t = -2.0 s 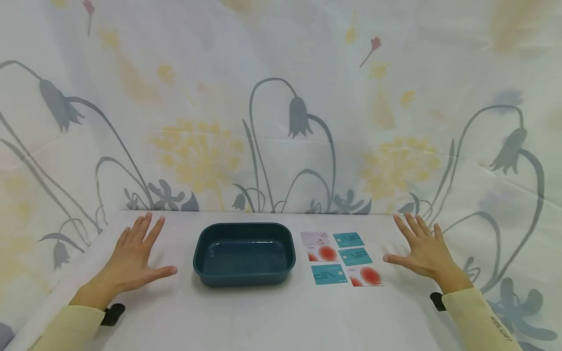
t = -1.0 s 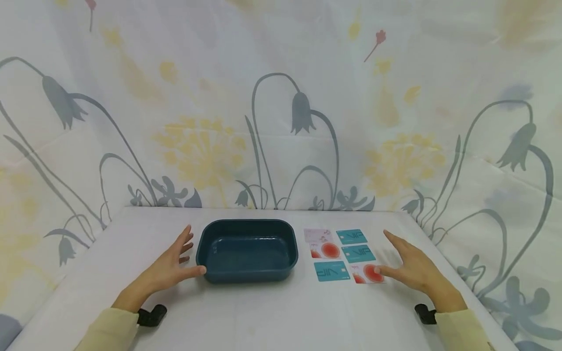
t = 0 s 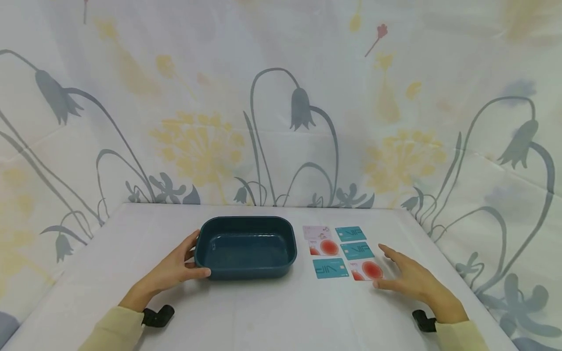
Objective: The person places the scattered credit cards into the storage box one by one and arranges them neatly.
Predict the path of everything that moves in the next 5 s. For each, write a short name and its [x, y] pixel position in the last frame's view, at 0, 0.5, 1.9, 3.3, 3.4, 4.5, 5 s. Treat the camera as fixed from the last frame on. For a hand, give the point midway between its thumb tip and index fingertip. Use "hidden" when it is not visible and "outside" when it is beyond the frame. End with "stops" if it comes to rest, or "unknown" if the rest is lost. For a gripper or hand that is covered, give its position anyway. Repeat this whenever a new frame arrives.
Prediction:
right hand: [377, 261] [369, 264] [372, 271] stops

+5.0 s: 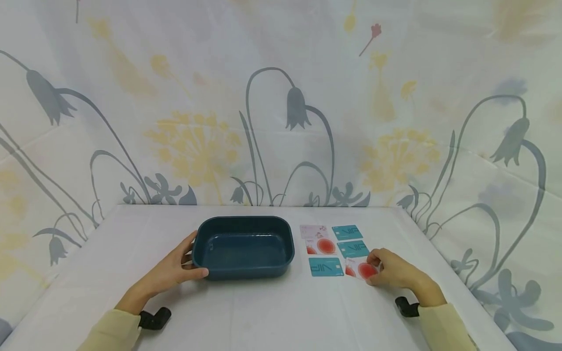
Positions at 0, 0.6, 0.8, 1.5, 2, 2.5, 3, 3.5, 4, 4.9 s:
red and white credit card: [362, 269] [363, 269] [362, 269] [363, 270] [363, 269] [363, 267] [357, 255] [329, 238] [301, 232] [267, 226]
right hand: [369, 272] [371, 273] [370, 273] [369, 273] [367, 271] [366, 269] [361, 256] [334, 239] [306, 233] [273, 227]

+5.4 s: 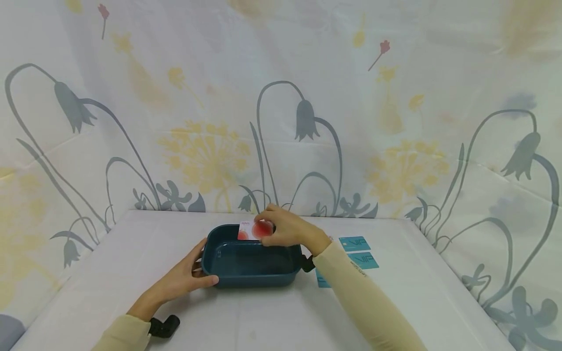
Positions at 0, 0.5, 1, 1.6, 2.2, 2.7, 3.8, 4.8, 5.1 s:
red and white credit card: [256, 230] [241, 227] [238, 230] [235, 237] [235, 247] [237, 250] stops
right hand: [261, 231] [247, 229] [244, 231] [241, 238] [242, 247] [242, 250] [242, 252] [256, 230] [274, 228]

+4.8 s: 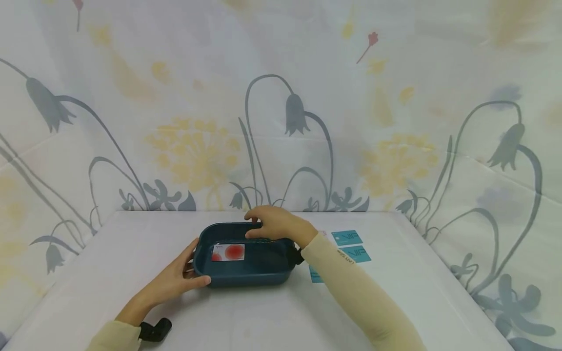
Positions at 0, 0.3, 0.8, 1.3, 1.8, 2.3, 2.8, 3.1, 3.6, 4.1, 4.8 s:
teal credit card: [316, 276] [316, 276] [316, 276] [316, 276] [316, 276] [316, 276] [316, 276] [316, 276] [329, 277] stops
right hand: [248, 227] [266, 225] [297, 231] [319, 242] [325, 252] [325, 258] [325, 263] [326, 269] [329, 273] stops

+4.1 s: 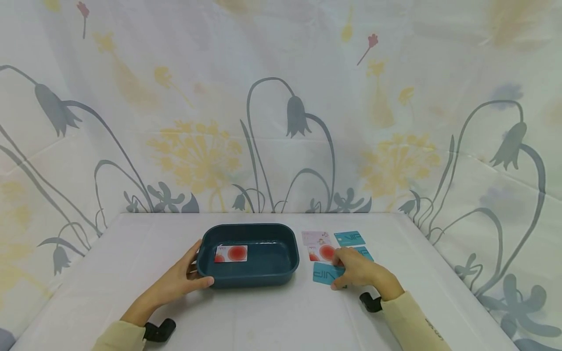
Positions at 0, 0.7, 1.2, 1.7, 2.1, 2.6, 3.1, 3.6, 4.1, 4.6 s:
teal credit card: [329, 275] [328, 276] [328, 273] [326, 271] [323, 267] [322, 265] [321, 265] [321, 257] [315, 236] [288, 234]
right hand: [333, 274] [331, 275] [333, 269] [332, 265] [330, 262] [327, 259] [326, 261] [327, 252] [322, 233] [296, 230]

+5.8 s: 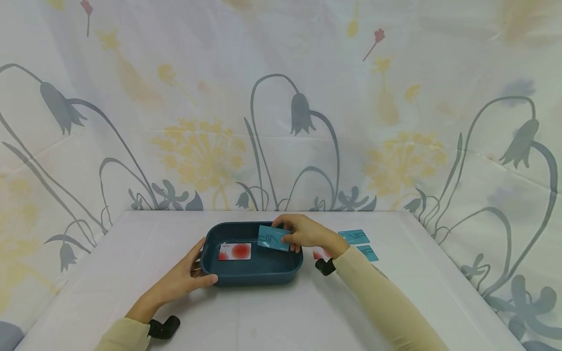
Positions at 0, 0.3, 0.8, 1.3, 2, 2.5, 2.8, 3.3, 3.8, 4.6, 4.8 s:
teal credit card: [275, 239] [272, 241] [270, 244] [269, 247] stops
right hand: [279, 234] [276, 236] [273, 239] [274, 242] [275, 242] [277, 241] [276, 240] [274, 237] [290, 228] [329, 236] [338, 238]

